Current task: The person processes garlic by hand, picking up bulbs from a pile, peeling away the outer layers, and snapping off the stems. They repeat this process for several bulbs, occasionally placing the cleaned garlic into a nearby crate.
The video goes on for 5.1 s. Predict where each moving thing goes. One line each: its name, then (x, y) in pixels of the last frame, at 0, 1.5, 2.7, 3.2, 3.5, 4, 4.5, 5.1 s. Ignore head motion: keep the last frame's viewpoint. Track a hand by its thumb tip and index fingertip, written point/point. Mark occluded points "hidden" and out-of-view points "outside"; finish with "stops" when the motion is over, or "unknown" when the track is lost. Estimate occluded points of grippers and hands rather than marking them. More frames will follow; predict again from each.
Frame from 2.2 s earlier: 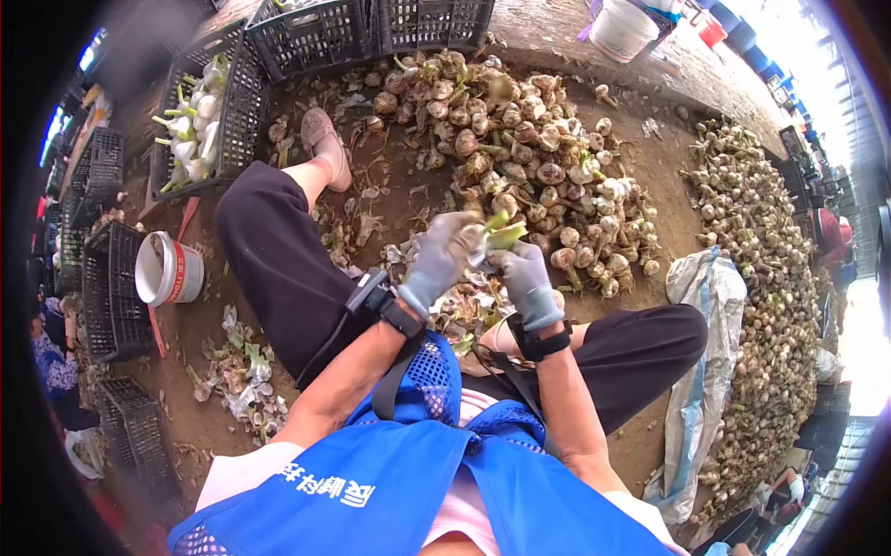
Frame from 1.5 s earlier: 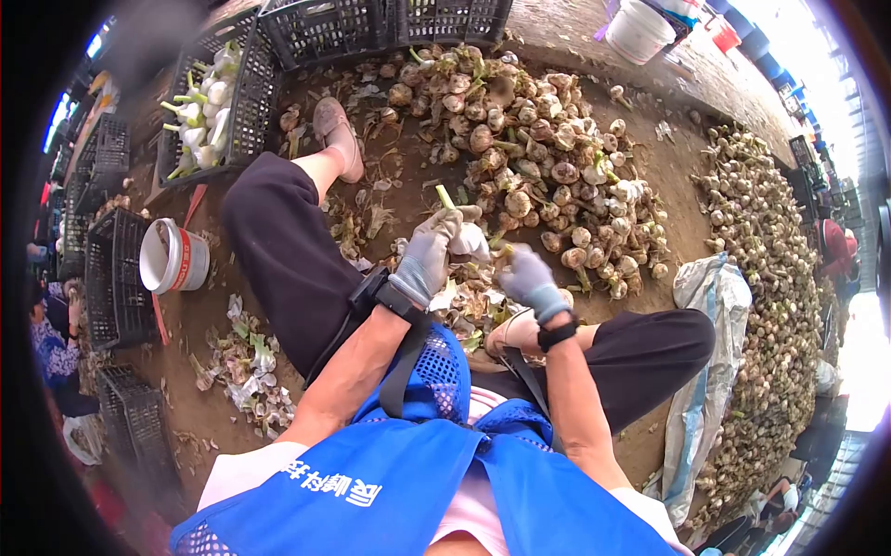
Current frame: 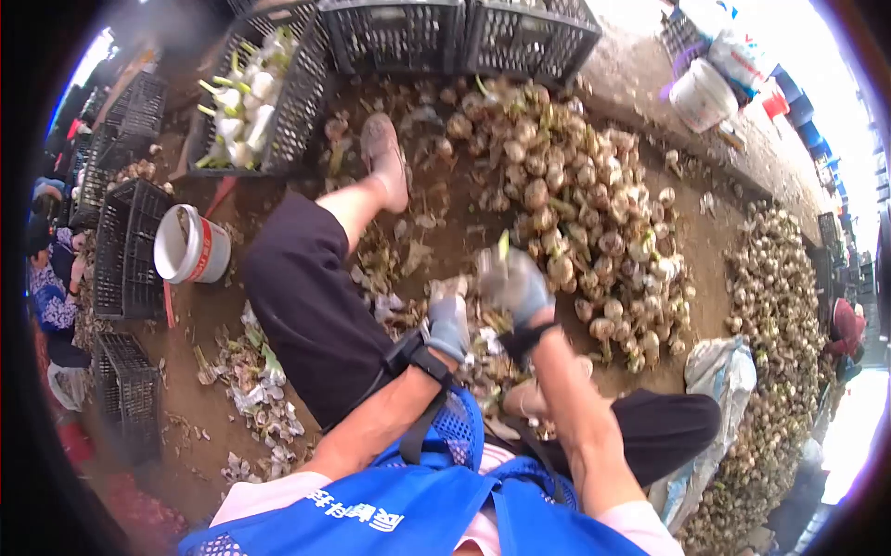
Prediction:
garlic bulb with green stem: hidden (539, 324) (535, 327) (527, 312) (526, 337) (532, 333) (528, 349) (506, 300)
left hand: (461, 280)/(467, 281) (537, 311)/(555, 293) (532, 302)/(542, 318) (525, 303)/(526, 285) (542, 318)/(544, 308) (532, 308)/(540, 309) (538, 323)/(542, 321) (490, 279)/(491, 287)
right hand: (500, 266)/(496, 260) (569, 319)/(559, 309) (550, 340)/(542, 329) (545, 330)/(538, 317) (542, 348)/(535, 337) (558, 348)/(552, 339) (561, 338)/(557, 333) (539, 321)/(543, 305)

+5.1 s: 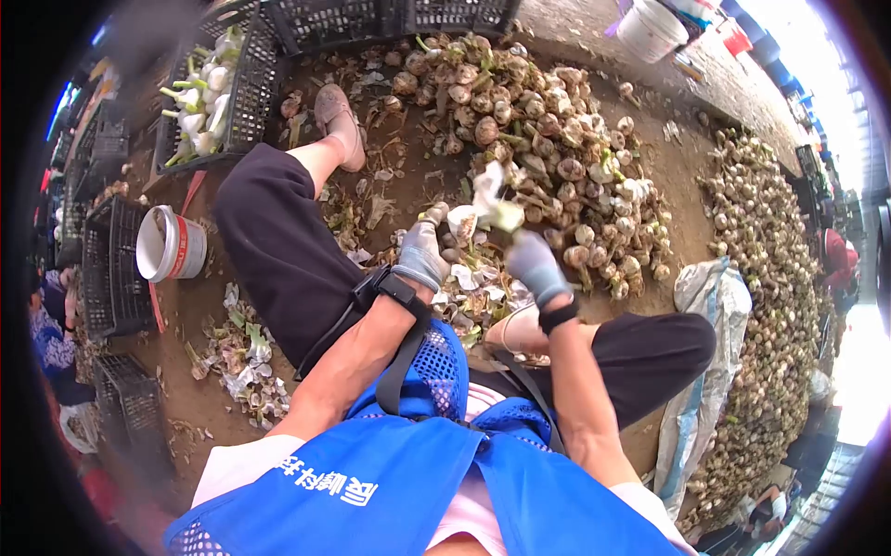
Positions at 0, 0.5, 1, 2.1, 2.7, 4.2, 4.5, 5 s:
garlic bulb with green stem: (461, 222) (457, 229) (456, 228) (453, 195) hidden hidden hidden hidden
large garlic bulb with green stem: (511, 211) (511, 211) (511, 211) (511, 211) (509, 206) (487, 229) (456, 231) (461, 224)
left hand: (441, 204)/(443, 211) (437, 213)/(441, 224) (432, 210)/(435, 219) (428, 211)/(431, 217) (452, 218)/(461, 224) (494, 236)/(488, 205) (437, 207)/(459, 211) (447, 200)/(474, 206)
right hand: (502, 245)/(504, 230) (464, 253)/(475, 241) (476, 240)/(481, 240) (447, 179)/(434, 174) (503, 220)/(513, 203) (515, 245)/(506, 240) (491, 230)/(483, 222) (491, 248)/(482, 237)

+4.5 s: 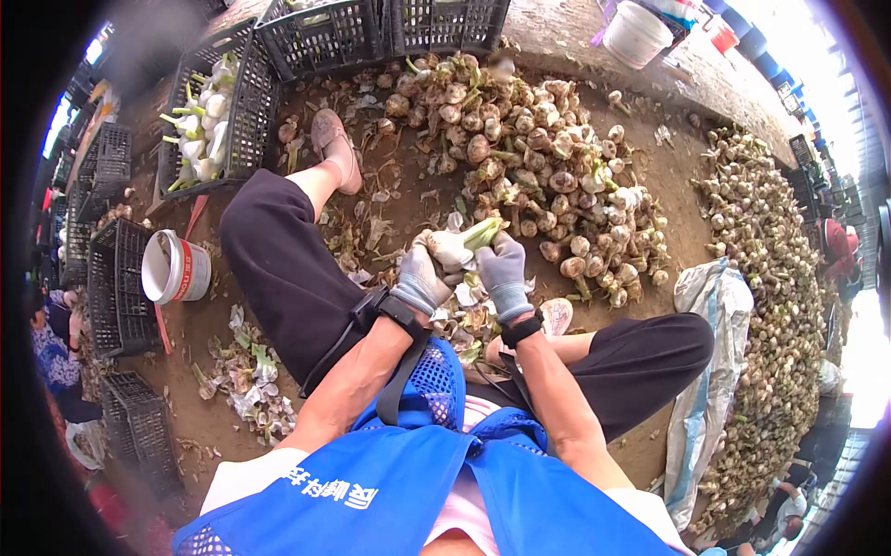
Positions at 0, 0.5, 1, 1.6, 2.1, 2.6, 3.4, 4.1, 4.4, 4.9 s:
large garlic bulb with green stem: (450, 249) (453, 243) (470, 263) (456, 244) (445, 239) (450, 234) (447, 231) (424, 237) (427, 241) (452, 252)
left hand: (431, 227)/(453, 229) (438, 220)/(465, 224) (483, 246)/(478, 237) (437, 225)/(459, 225) (426, 217)/(435, 217) (424, 214)/(438, 214) (419, 217)/(428, 209) (385, 201)/(401, 225) (385, 205)/(402, 227) (426, 228)/(427, 227)
right hand: (484, 246)/(476, 239) (483, 264)/(474, 254) (500, 272)/(489, 267) (465, 296)/(467, 296) (490, 242)/(474, 236) (478, 228)/(473, 234) (467, 287)/(467, 274) (459, 264)/(465, 244) (474, 272)/(473, 269) (468, 232)/(453, 232)

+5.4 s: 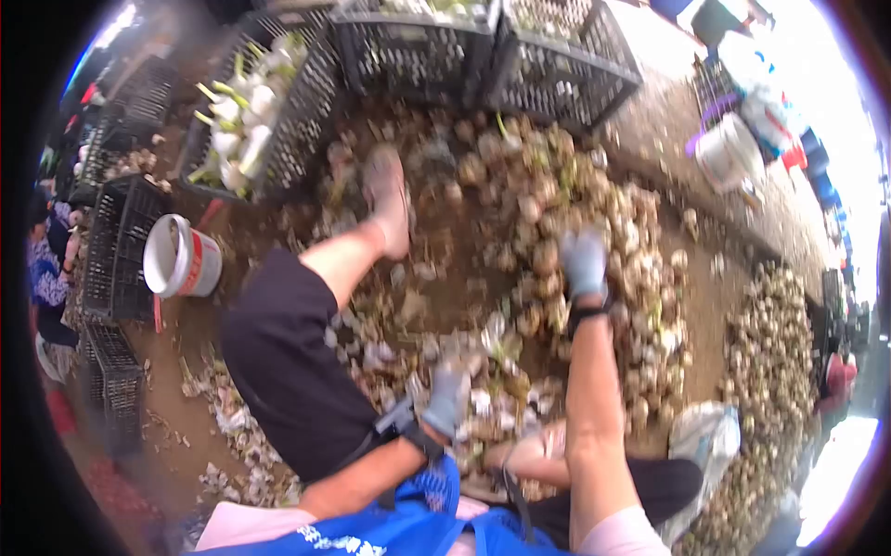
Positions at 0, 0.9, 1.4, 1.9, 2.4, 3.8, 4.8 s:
purplish garlic bulb with green stem: hidden (517, 399) (519, 413) (481, 385) (513, 405) (501, 427) (492, 392)
left hand: (476, 359)/(481, 357) (513, 396)/(526, 369) (507, 396)/(528, 375) (462, 351)/(486, 363) (506, 400)/(519, 390) (497, 386)/(519, 407) (475, 366)/(496, 367)
right hand: (560, 231)/(574, 223) (550, 400)/(544, 388) (554, 430)/(545, 411) (518, 393)/(512, 386) (531, 425)/(525, 417) (550, 444)/(565, 399) (514, 412)/(508, 399)

